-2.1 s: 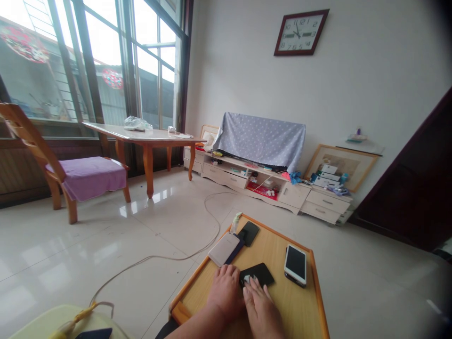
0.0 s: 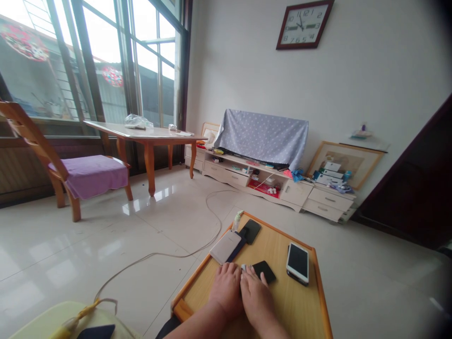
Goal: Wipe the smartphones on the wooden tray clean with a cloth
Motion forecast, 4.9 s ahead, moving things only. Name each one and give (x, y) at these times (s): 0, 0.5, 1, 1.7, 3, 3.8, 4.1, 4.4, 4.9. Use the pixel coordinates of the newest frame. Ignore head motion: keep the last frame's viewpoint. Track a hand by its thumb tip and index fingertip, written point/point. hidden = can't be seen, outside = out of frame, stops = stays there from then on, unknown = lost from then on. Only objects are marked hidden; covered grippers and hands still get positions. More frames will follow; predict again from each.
small white cloth: (244, 267) (254, 263) (253, 263) (248, 272) (257, 276) (257, 276) (250, 281) (251, 280) (252, 284)
right hand: (244, 278)/(240, 270) (253, 271)/(251, 264) (252, 272)/(250, 264) (247, 287)/(244, 275) (258, 290)/(254, 279) (256, 287)/(252, 278) (252, 290)/(247, 281) (251, 291)/(247, 282) (252, 301)/(249, 289)

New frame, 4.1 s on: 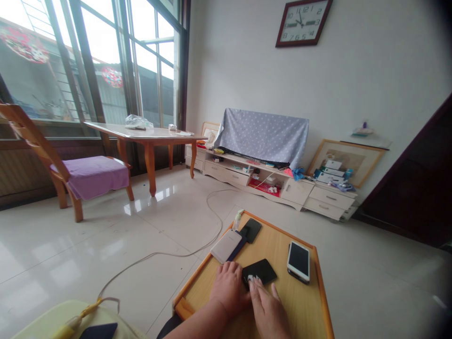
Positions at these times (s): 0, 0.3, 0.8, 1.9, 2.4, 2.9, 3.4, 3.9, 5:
small white cloth: (251, 279) (251, 278) (253, 281) (252, 281) (250, 279) (248, 275) (251, 271) (256, 266) (247, 264)
right hand: (252, 288)/(247, 279) (252, 289)/(248, 280) (253, 299)/(249, 287) (252, 300)/(248, 288) (249, 295)/(246, 284) (248, 288)/(245, 278) (250, 281)/(247, 273) (254, 275)/(253, 268) (247, 272)/(245, 265)

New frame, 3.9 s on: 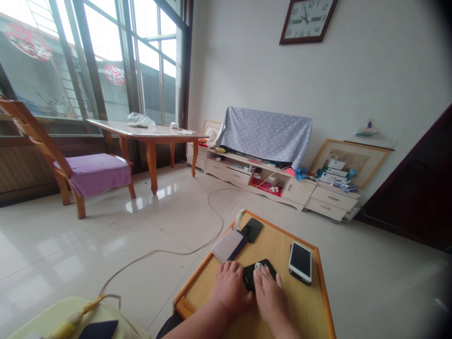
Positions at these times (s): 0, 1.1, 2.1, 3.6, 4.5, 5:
small white cloth: (258, 266) (249, 264) (258, 262) (266, 273) (275, 279) (282, 275)
black smartphone: (259, 273) (260, 273) (258, 273) (264, 274) (271, 272) (272, 273)
left hand: (253, 292)/(248, 274) (253, 288)/(248, 274) (252, 292)/(247, 274) (256, 293)/(250, 270) (260, 290)/(254, 267) (260, 287)/(254, 266)
right hand: (256, 275)/(254, 268) (249, 272)/(246, 265) (255, 269)/(254, 262) (266, 285)/(260, 275) (277, 289)/(265, 286) (285, 286)/(272, 276)

